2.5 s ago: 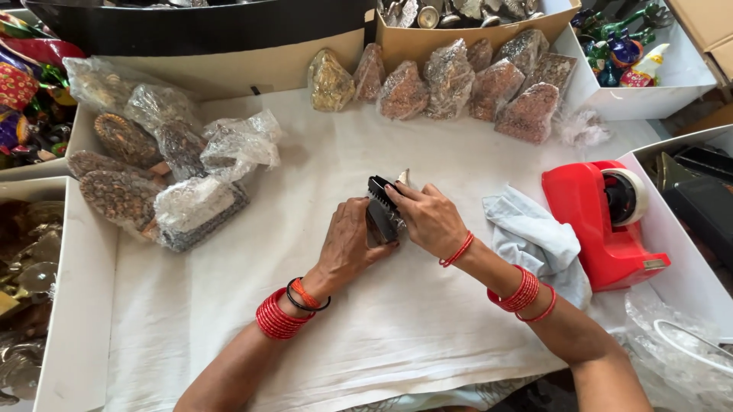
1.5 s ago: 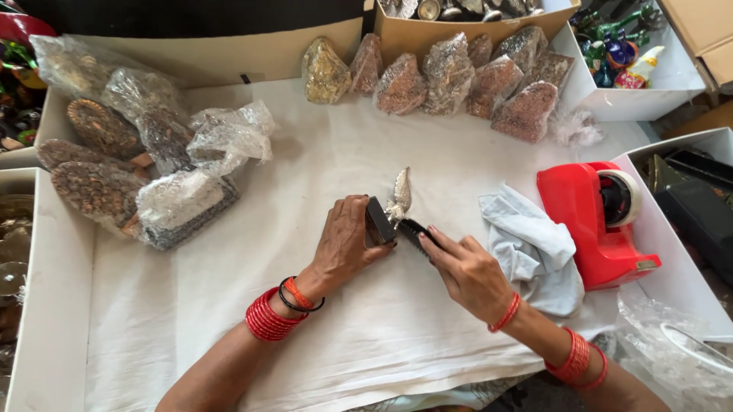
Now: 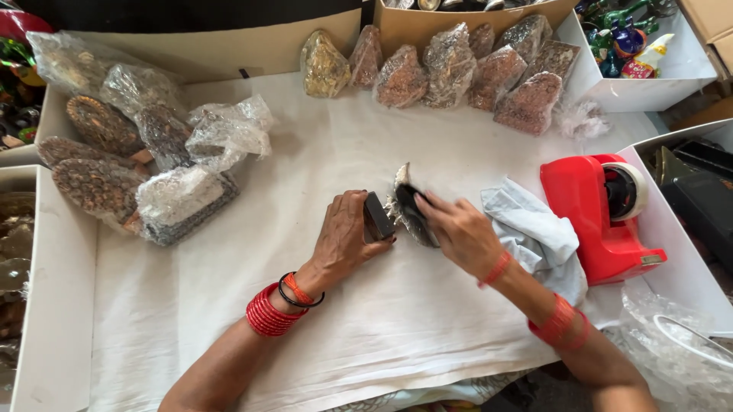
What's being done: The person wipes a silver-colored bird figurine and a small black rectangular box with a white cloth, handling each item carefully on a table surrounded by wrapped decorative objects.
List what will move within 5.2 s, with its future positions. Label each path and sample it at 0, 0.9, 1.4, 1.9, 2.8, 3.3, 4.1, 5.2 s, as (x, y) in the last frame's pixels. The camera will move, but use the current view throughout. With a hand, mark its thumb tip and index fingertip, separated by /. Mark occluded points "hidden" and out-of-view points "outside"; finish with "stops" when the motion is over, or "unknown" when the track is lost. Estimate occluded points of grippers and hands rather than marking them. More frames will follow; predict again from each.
silver bird figurine on black base: (391, 211) (394, 212) (362, 201) (371, 208) (375, 227) (386, 225) stops
black scrub brush: (415, 214) (421, 151) (443, 148) stops
white cloth: (535, 237) (535, 237) (535, 237) (494, 182) (463, 227) (469, 231) (467, 225) (476, 223)
gray bubble-wrapped figurine: (233, 134) (233, 134) (233, 134) (233, 134) (233, 134) (233, 134) (243, 127) (269, 90)
left hand: (392, 244)/(371, 194) (392, 241)/(369, 194) (358, 223)/(344, 176) (366, 234)/(354, 185) (386, 250)/(365, 194) (389, 256)/(367, 195) (234, 152)/(218, 90) (256, 62)/(246, 69)
right hand: (431, 223)/(420, 196) (430, 158)/(427, 131) (507, 201)/(512, 172) (499, 155)/(512, 148) (389, 228)/(382, 214) (399, 205)/(396, 196) (406, 193)/(403, 183) (405, 193)/(403, 183)

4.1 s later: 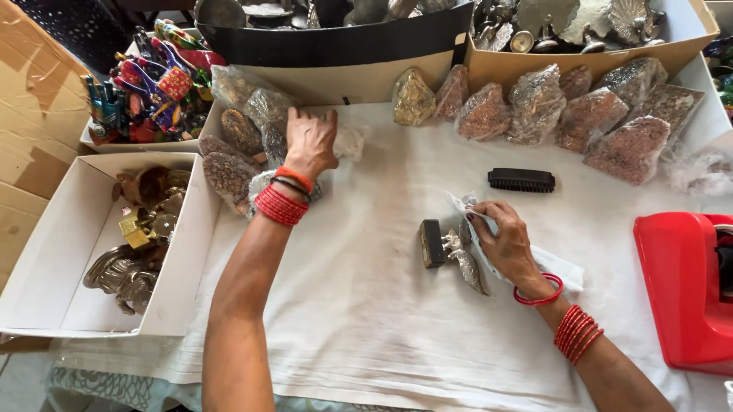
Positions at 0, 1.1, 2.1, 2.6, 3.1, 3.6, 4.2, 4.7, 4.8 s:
gray bubble-wrapped figurine: (338, 141) (367, 113) (361, 102) stops
small reddish wrapped figurine: hidden (307, 139) (324, 142) (334, 114) (325, 107) stops
white bubble-wrapped ornament with dark base: (263, 189) (263, 189) (263, 189) (263, 189) (263, 189) (293, 191) (347, 142) (342, 136) (342, 136)
left hand: (328, 161)/(325, 110) (361, 90)/(352, 96) (316, 131)/(320, 125) (317, 104)/(325, 79) (313, 119)/(303, 89) (280, 198)/(285, 178) (329, 132)/(341, 118) (437, 281)/(426, 202) (443, 280)/(435, 209)

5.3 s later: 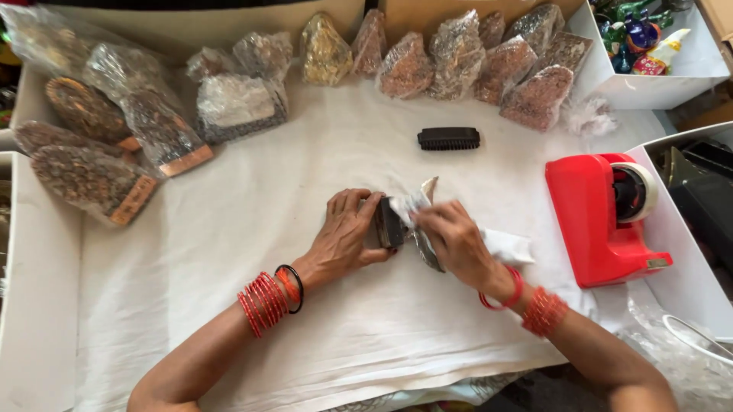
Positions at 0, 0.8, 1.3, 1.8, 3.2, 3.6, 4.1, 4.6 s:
white cloth: (495, 244) (496, 239) (500, 231) (500, 217) (501, 235) (503, 255) (493, 244) (489, 239)
right hand: (421, 228)/(413, 214) (422, 216)/(416, 206) (427, 202)/(421, 194) (432, 188)/(426, 179) (423, 219)/(410, 204) (431, 271)/(409, 264) (416, 229)/(395, 213) (416, 221)/(397, 206)

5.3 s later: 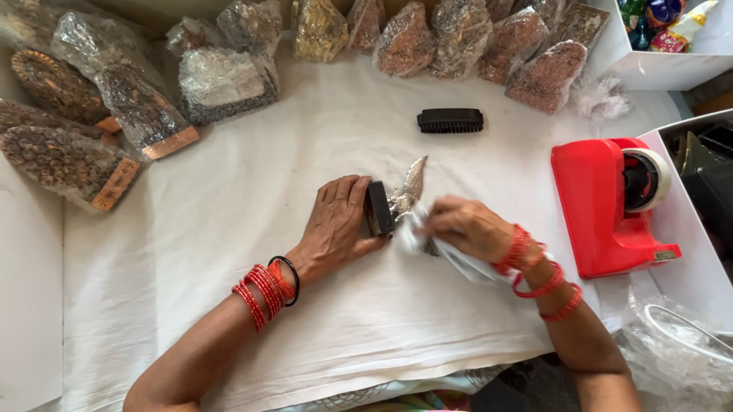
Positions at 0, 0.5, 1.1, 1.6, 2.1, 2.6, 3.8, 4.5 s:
silver bird figurine on black base: (394, 206) (394, 205) (369, 176) (371, 175) (356, 158) stops
white cloth: (452, 254) (453, 257) (480, 213) (472, 212) (423, 187) (435, 209) (462, 166) (542, 85)
left hand: (389, 241)/(368, 178) (388, 242)/(369, 174) (353, 173)/(336, 191) (372, 203)/(344, 139) (366, 190)/(331, 137) (359, 192)/(335, 133) stops
right hand: (431, 236)/(415, 231) (432, 248)/(418, 244) (468, 176)/(463, 164) (458, 171)/(458, 144) (410, 169)/(401, 157) (422, 193)/(405, 187) (500, 108)/(445, 118) (605, 49)/(604, 6)

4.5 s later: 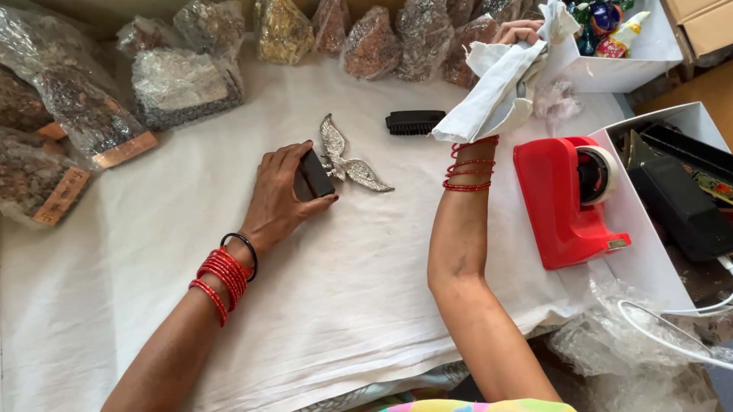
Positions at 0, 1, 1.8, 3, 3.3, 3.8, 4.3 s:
silver bird figurine on black base: (330, 169) (335, 164) (349, 181) stops
white cloth: (498, 92) (440, 79) (412, 168) (463, 206) (445, 194) (438, 185) (445, 185)
left hand: (333, 201)/(308, 143) (336, 196)/(312, 140) (345, 219)/(332, 150) (345, 211)/(327, 154) (344, 209)/(324, 153) (344, 210)/(324, 154) (345, 215)/(331, 156)
right hand: (551, 58)/(547, 20) (548, 62)/(552, 17) (394, 152)/(387, 149) (386, 208)/(375, 202) (371, 189)/(360, 183) (360, 173)/(350, 166) (370, 177)/(357, 170)

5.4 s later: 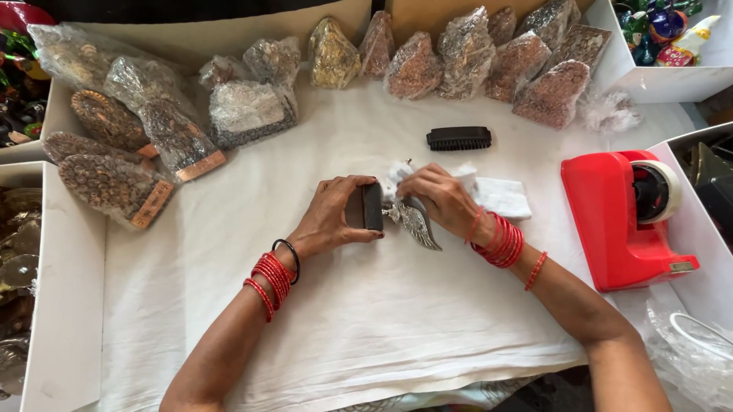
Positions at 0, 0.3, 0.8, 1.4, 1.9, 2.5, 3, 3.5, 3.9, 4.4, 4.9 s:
white cloth: (486, 195) (482, 192) (487, 192) (486, 195) (485, 192) (488, 203) (475, 193) (468, 182) (474, 198) (477, 195) (471, 179)
right hand: (410, 192)/(403, 191) (412, 187)/(405, 187) (411, 184)/(405, 184) (413, 195)/(405, 191) (412, 186)/(396, 177) (413, 196)/(400, 187) (406, 171)/(385, 159) (398, 160)/(376, 152) (407, 192)/(389, 185) (408, 184)/(387, 179) (406, 166)/(375, 155)

